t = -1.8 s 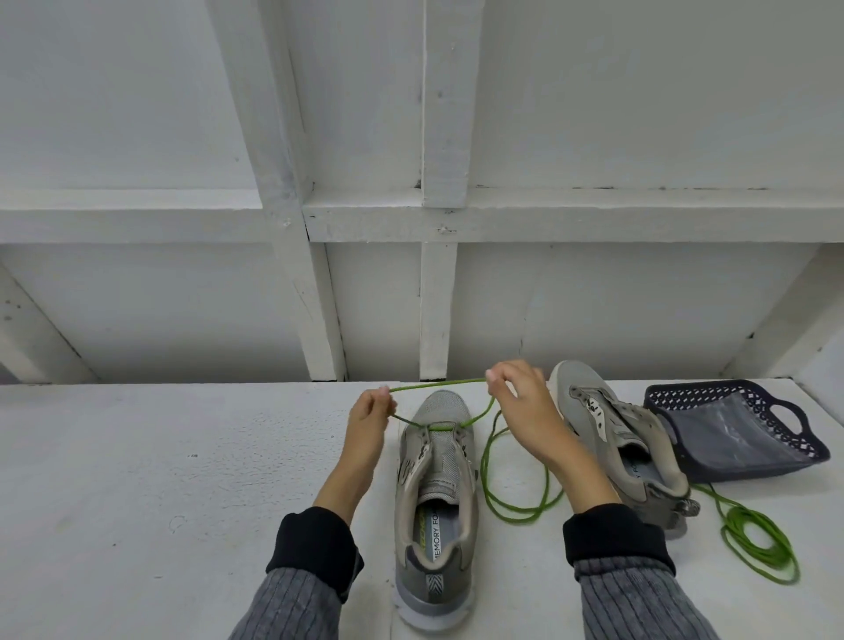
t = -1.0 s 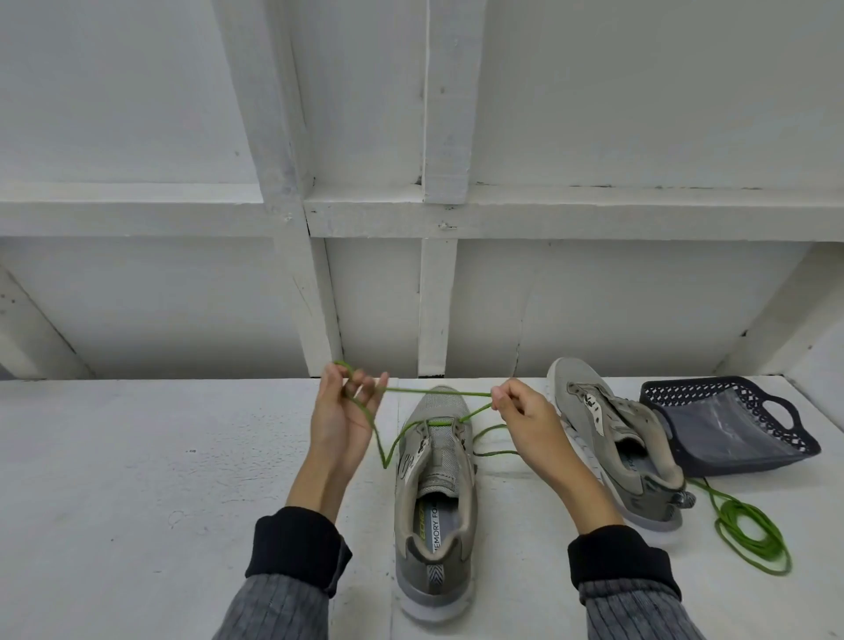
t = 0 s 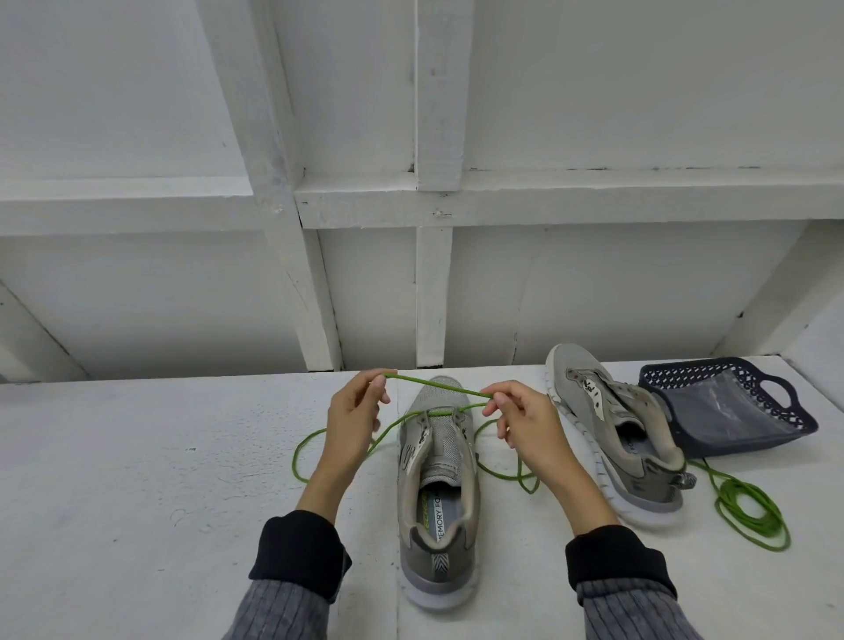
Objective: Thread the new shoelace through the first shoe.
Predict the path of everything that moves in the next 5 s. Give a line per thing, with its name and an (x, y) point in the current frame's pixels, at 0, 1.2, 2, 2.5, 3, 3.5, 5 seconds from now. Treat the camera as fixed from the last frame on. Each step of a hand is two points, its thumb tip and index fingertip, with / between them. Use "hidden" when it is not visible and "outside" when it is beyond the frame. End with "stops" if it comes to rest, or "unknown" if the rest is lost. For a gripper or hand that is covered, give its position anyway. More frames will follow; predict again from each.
green shoelace: (442, 409) (461, 414) (461, 410) (460, 419) (444, 400) (436, 399) (490, 437)
grey sneaker: (438, 491) (446, 490) (448, 494) (452, 498) (436, 475) stops
left hand: (380, 377)/(397, 374) (450, 415)/(449, 416) (459, 421)/(461, 418) (439, 449)/(438, 440) (401, 425)/(404, 421) (412, 426)/(406, 415) (401, 435)/(403, 419)
right hand: (498, 393)/(482, 395) (489, 451)/(467, 420) (466, 410)/(459, 416) (513, 396)/(507, 402) (491, 392)/(478, 407) (461, 424)/(460, 435) (490, 475)/(496, 477)

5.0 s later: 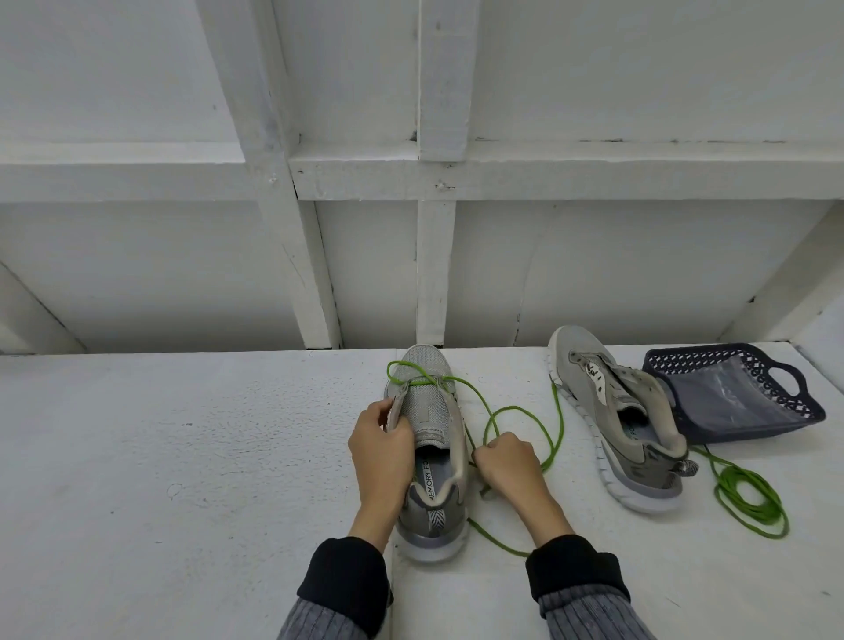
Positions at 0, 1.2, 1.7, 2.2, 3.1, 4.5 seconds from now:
green shoelace: (489, 420) (482, 433) (487, 432) (483, 429) (485, 398) (429, 383)
left hand: (398, 416)/(401, 399) (398, 417)/(401, 400) (402, 414)/(402, 401) (411, 391)/(405, 387) (388, 402)/(399, 397) (335, 402)/(344, 406)
right hand: (488, 457)/(494, 459) (500, 378)/(489, 397) (522, 410)/(504, 394) (517, 372)/(508, 375) (410, 391)/(405, 390) (437, 390)/(441, 388)

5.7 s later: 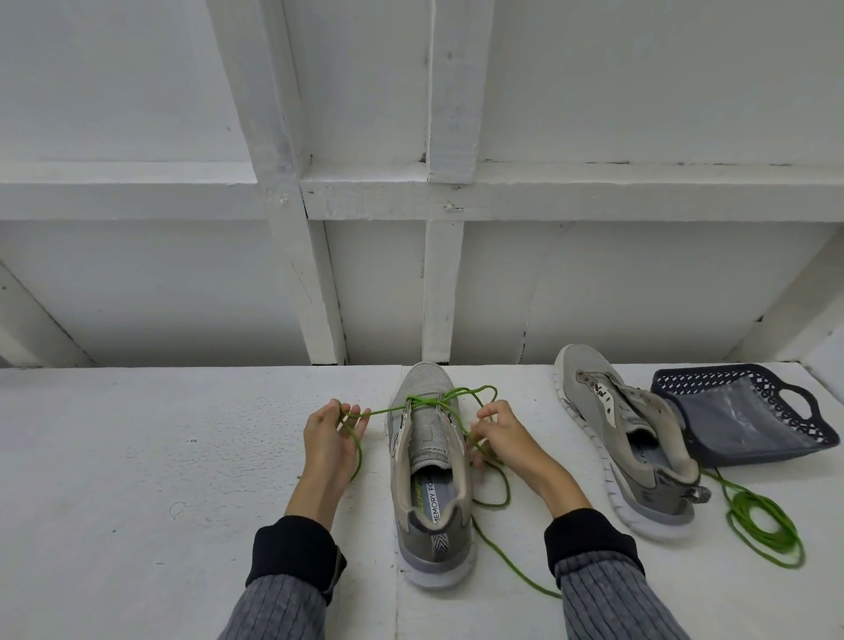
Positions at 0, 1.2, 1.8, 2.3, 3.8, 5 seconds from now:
green shoelace: (446, 401) (436, 398) (431, 401) stops
left hand: (338, 404)/(343, 405) (334, 413)/(353, 410) (397, 413)/(400, 413) (393, 404)/(389, 387) (366, 357)/(393, 368) (373, 383)/(379, 384)
right hand: (477, 430)/(473, 420) (462, 381)/(456, 370) (436, 407)/(448, 398) (445, 422)/(450, 425) (473, 385)/(467, 385) (445, 380)/(440, 405)

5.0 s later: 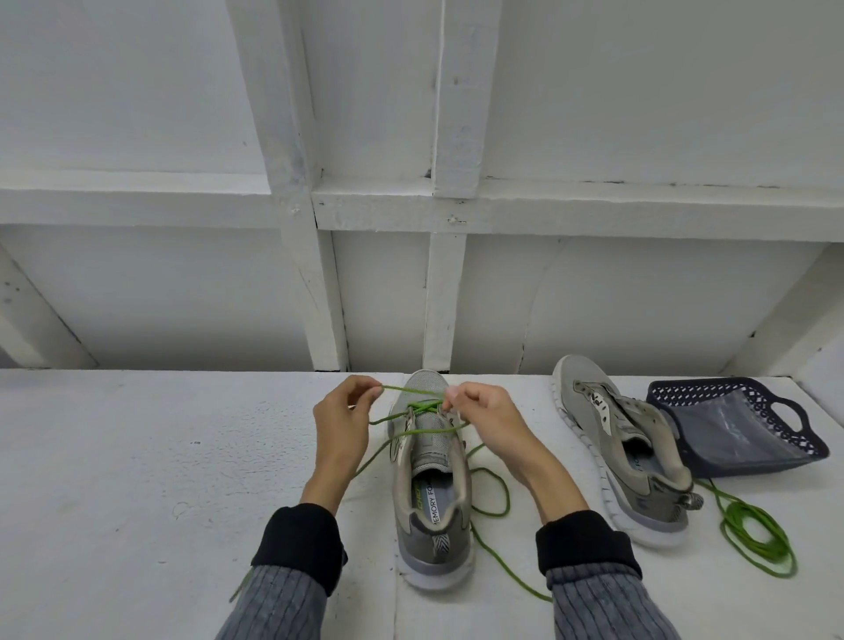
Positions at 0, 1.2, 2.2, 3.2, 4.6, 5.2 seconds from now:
left hand: (376, 388)/(382, 389) (325, 383)/(332, 382) (429, 400)/(429, 380) (439, 414)/(438, 419) (417, 406)/(423, 404) (408, 411)/(416, 408)
right hand: (447, 386)/(442, 409) (489, 391)/(485, 398) (468, 391)/(465, 390) (469, 416)/(458, 408) (461, 412)/(456, 413) (481, 371)/(479, 381)

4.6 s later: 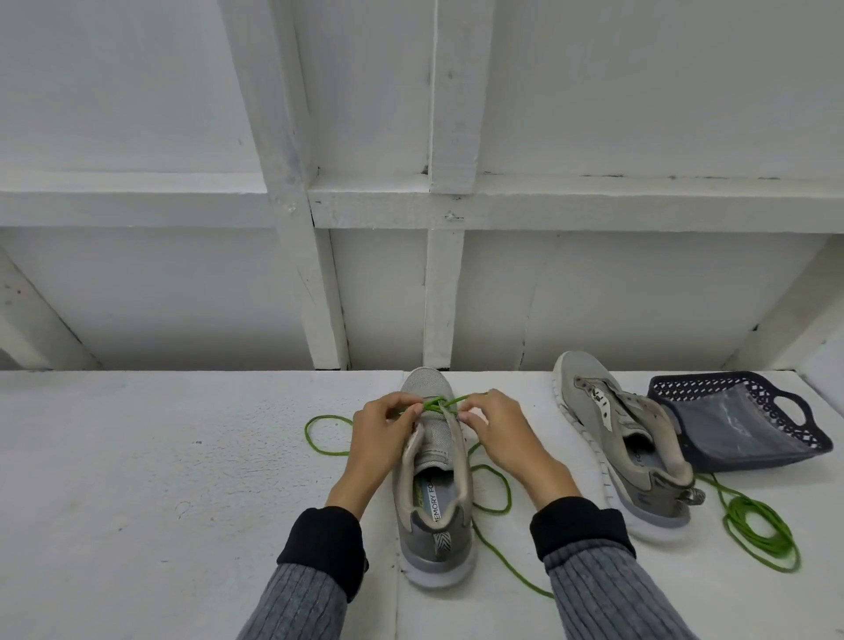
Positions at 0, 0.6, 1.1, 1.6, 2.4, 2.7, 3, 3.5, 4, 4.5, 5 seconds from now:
green shoelace: (442, 404) (444, 405) (449, 406) (448, 407) (479, 453) (478, 451) (476, 446) (467, 429) (458, 417) (430, 409) (444, 408)
left hand: (418, 404)/(423, 402) (408, 408)/(416, 405) (444, 433)/(436, 407) (434, 432)/(395, 411) (420, 438)/(418, 417) (421, 428)/(418, 416) (422, 428)/(418, 416) (426, 397)/(438, 400) (420, 387)/(435, 403) (398, 367)/(405, 392) (384, 361)/(390, 389)
right hand: (461, 409)/(457, 411) (481, 368)/(479, 378) (466, 407)/(468, 418) (457, 414)/(461, 427) (486, 413)/(487, 430) (486, 441)/(489, 426) (482, 410)/(484, 395) (455, 395)/(449, 389) (466, 386)/(462, 385) (439, 371)/(430, 340) (491, 315)/(476, 334)

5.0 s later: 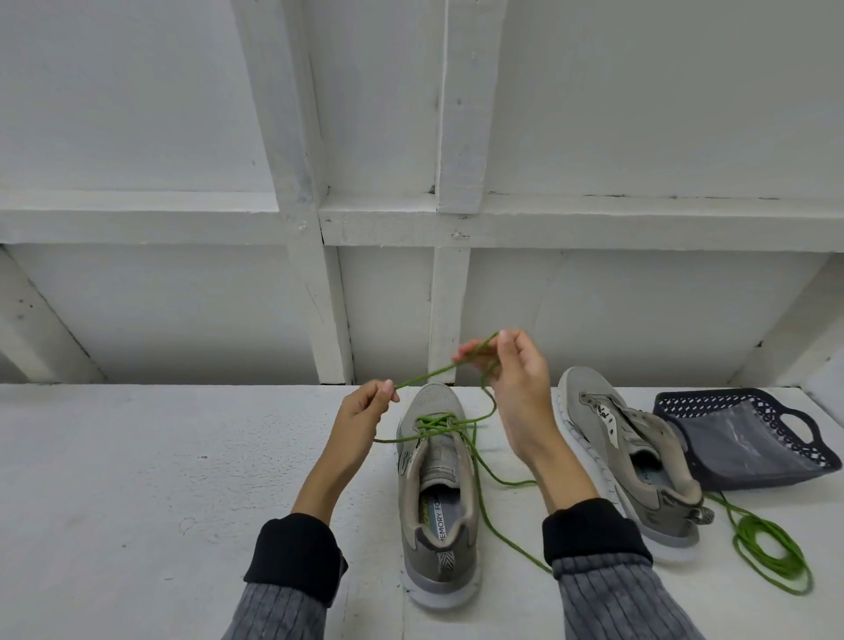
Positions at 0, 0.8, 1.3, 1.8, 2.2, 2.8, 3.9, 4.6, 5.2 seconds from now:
green shoelace: (451, 424) (436, 421) (444, 422) (441, 424) (431, 424) (429, 425) (448, 424) stops
left hand: (391, 377)/(396, 404) (424, 391)/(429, 412) (417, 415)/(415, 414) (436, 442)/(424, 428) (412, 437)/(420, 432) (412, 434)/(420, 430) (358, 439)/(366, 443) (295, 446)/(296, 444) (374, 420)/(375, 429)
right hand: (497, 332)/(483, 350) (448, 400)/(438, 408) (480, 407)/(470, 378) (454, 404)/(450, 402) (429, 428)/(425, 432) (422, 428)/(422, 428) (458, 450)/(462, 450) stops

